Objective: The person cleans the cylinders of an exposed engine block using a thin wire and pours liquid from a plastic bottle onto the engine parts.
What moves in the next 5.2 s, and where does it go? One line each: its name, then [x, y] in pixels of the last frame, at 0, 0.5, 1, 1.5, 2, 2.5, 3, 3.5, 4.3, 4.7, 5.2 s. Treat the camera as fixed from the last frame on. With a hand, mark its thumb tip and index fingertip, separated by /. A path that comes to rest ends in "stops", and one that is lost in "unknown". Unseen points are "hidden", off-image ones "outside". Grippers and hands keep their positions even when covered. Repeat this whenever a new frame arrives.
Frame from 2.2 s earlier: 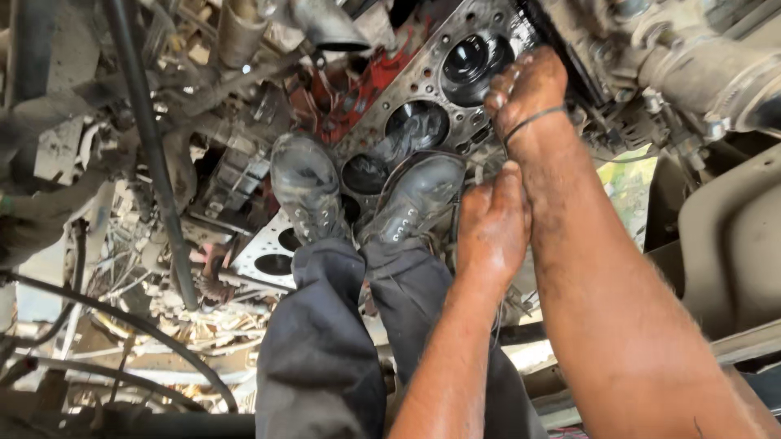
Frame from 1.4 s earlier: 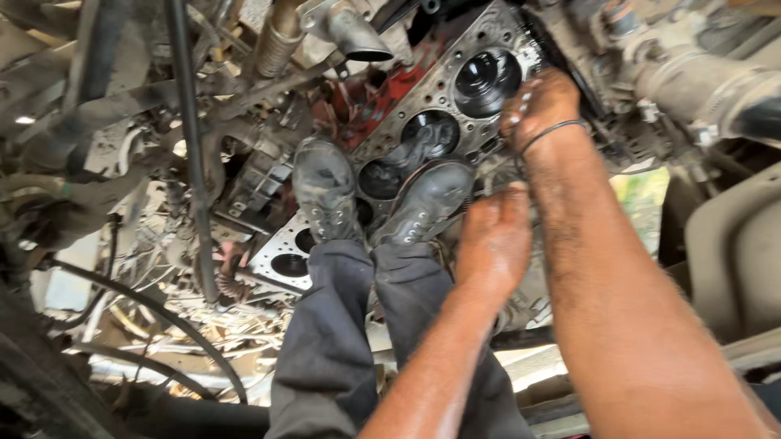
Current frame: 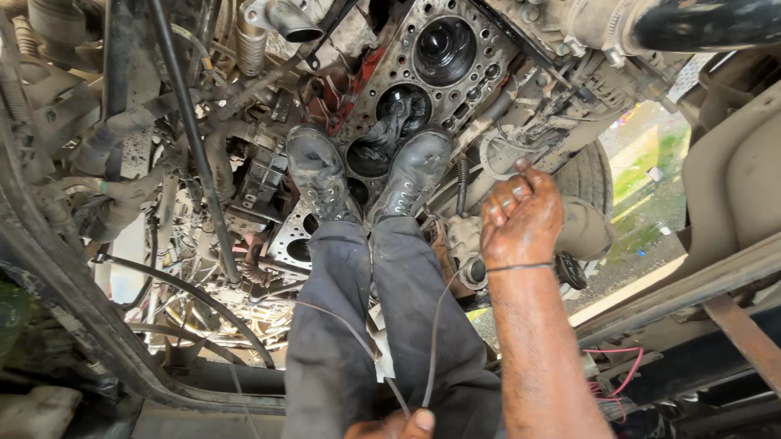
thin metal wire: [415, 409] [433, 310] [444, 280] [434, 278] [432, 275] [438, 270] [420, 190] [433, 181] [386, 180] [436, 155] [419, 184]
left hand: [421, 407]/[423, 408] [435, 330]/[430, 351] [447, 280]/[444, 309] [436, 276]/[433, 307] [435, 274]/[430, 306] [440, 264]/[434, 294] [428, 187]/[427, 199] [443, 177]/[441, 200] [399, 171]/[411, 199] [445, 148]/[451, 177] [427, 173]/[433, 195]
right hand: [534, 170]/[523, 168] [458, 145]/[446, 141] [441, 128]/[433, 128] [439, 127]/[430, 126] [436, 124]/[428, 123] [439, 117]/[427, 117] [438, 122]/[432, 129] [447, 110]/[448, 122] [423, 107]/[419, 116] [457, 93]/[457, 102] [448, 104]/[442, 117]

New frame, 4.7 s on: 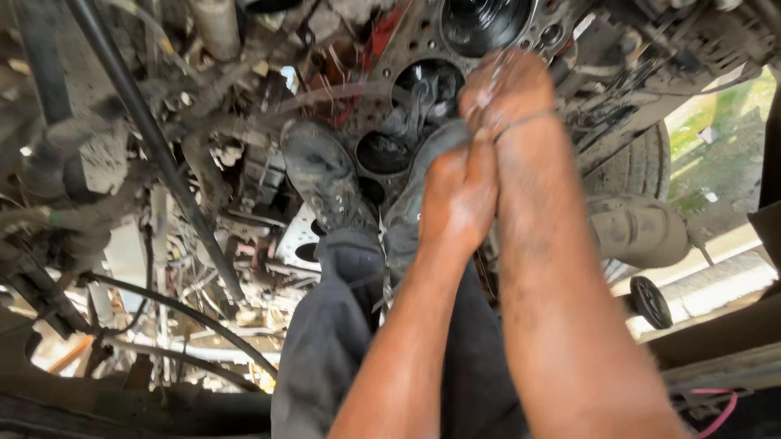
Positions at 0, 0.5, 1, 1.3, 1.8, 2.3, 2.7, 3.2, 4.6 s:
thin metal wire: [464, 137] [440, 174] [435, 168] [430, 162] [442, 146] [433, 142] [441, 149] [452, 154] [441, 144]
left hand: [481, 134]/[485, 172] [453, 165]/[458, 191] [455, 158]/[461, 182] [442, 156]/[450, 178] [443, 142]/[451, 164] [444, 142]/[452, 164] [441, 140]/[453, 159] [456, 149]/[463, 169] [452, 133]/[460, 152]
right hand: [492, 52]/[492, 64] [480, 67]/[473, 85] [483, 62]/[476, 83] [482, 59]/[476, 73] [476, 63]/[470, 82] [474, 57]/[469, 80] [463, 52]/[460, 71] [435, 67]/[447, 87] [480, 59]/[470, 91]

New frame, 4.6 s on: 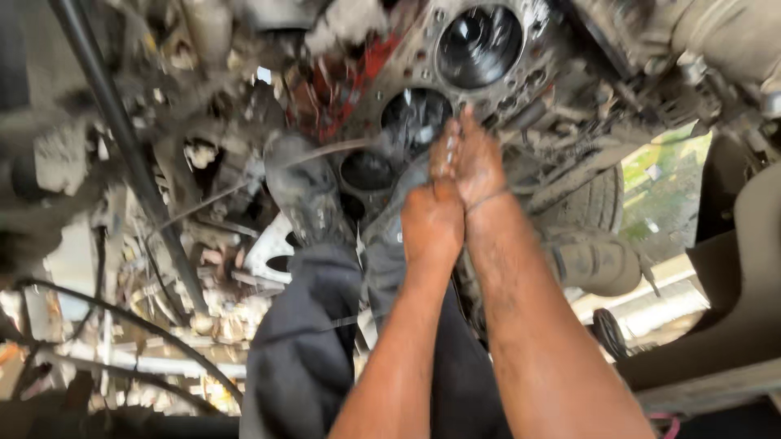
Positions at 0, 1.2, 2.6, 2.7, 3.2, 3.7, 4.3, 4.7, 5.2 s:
thin metal wire: [433, 178] [433, 168] [422, 172] [429, 166] [419, 176] [426, 170] [424, 165] [431, 160] [430, 154]
left hand: [447, 172]/[452, 189] [447, 166]/[451, 180] [440, 162]/[446, 186] [439, 163]/[447, 185] [435, 168]/[444, 188] [436, 167]/[444, 193] [443, 169]/[442, 182] [442, 161]/[443, 188] [448, 156]/[442, 183]
right hand: [474, 99]/[463, 129] [466, 101]/[456, 126] [472, 103]/[460, 126] [470, 101]/[459, 126] [466, 100]/[454, 125] [470, 96]/[456, 121] [477, 93]/[461, 119] [485, 99]/[470, 122] [493, 97]/[476, 121]

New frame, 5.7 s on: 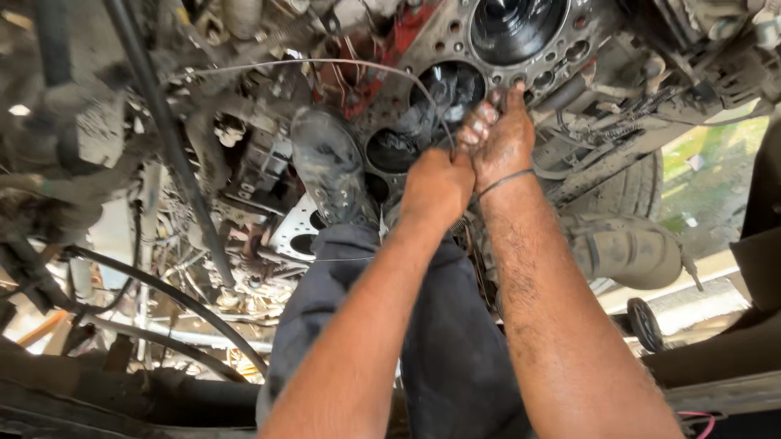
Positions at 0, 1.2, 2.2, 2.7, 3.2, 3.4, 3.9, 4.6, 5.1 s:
thin metal wire: [451, 149] [441, 310] outside outside outside outside outside [428, 344] [430, 260]
left hand: [462, 140]/[452, 161] [463, 331]/[444, 335] outside outside outside outside outside [445, 428]/[441, 401] [436, 270]/[438, 261]
right hand: [521, 75]/[495, 96] [473, 167]/[452, 173] [596, 308]/[532, 315] [552, 260]/[504, 256] [554, 337]/[481, 283] [504, 320]/[445, 275] [520, 148]/[473, 150] [485, 203]/[463, 201] [452, 147]/[457, 127]

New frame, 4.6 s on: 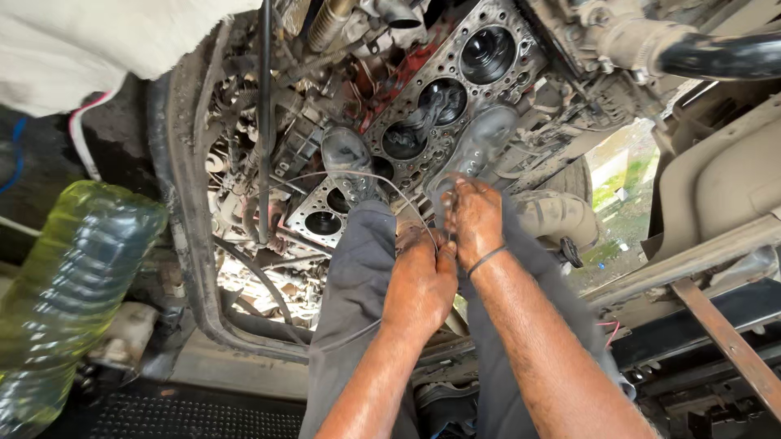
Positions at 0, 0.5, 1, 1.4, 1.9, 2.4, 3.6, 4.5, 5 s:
thin metal wire: [434, 241] [430, 220] [424, 211] [418, 202] [485, 238] [459, 208] [456, 216] [451, 205] [461, 198]
left hand: [446, 249]/[443, 248] [436, 215]/[436, 214] [429, 215]/[430, 214] [429, 207]/[429, 203] [470, 170]/[478, 166] [430, 168]/[447, 192] [445, 123]/[452, 128] [441, 102]/[446, 121] [432, 102]/[441, 113]
right hand: [460, 182]/[449, 183] [441, 160]/[443, 150] [433, 164]/[439, 151] [434, 158]/[438, 148] [503, 180]/[482, 201] [475, 228]/[470, 234] [470, 220]/[486, 227] [473, 203]/[491, 219] [485, 194]/[502, 215]

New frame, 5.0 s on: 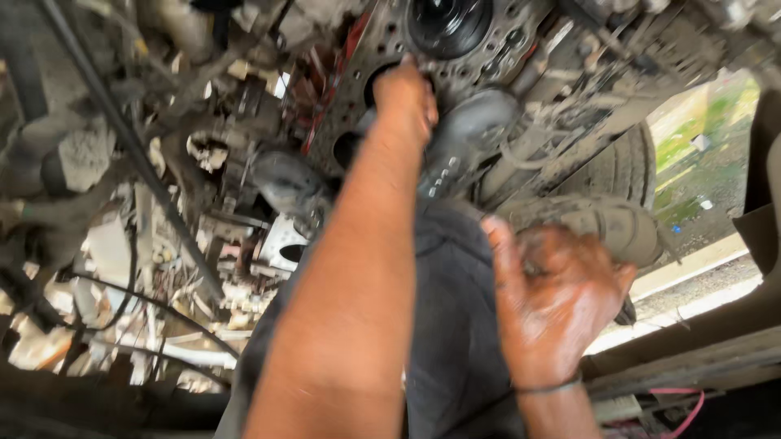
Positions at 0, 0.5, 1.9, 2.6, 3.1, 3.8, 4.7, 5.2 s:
thin metal wire: [461, 207] [449, 208] [447, 199] [452, 196] [444, 204] [454, 211] [459, 196] [467, 204]
left hand: [412, 53]/[428, 68] [420, 81]/[441, 97] [405, 49]/[421, 89] [410, 46]/[425, 74] [409, 46]/[426, 74] [405, 48]/[424, 72] [414, 55]/[440, 81] [415, 57]/[443, 85]
right hand: [488, 221]/[523, 253] [473, 231]/[504, 266] [474, 224]/[504, 257] [479, 220]/[508, 257] [476, 226]/[506, 261] [483, 227]/[513, 261] [488, 208]/[511, 243] [489, 203]/[518, 242]

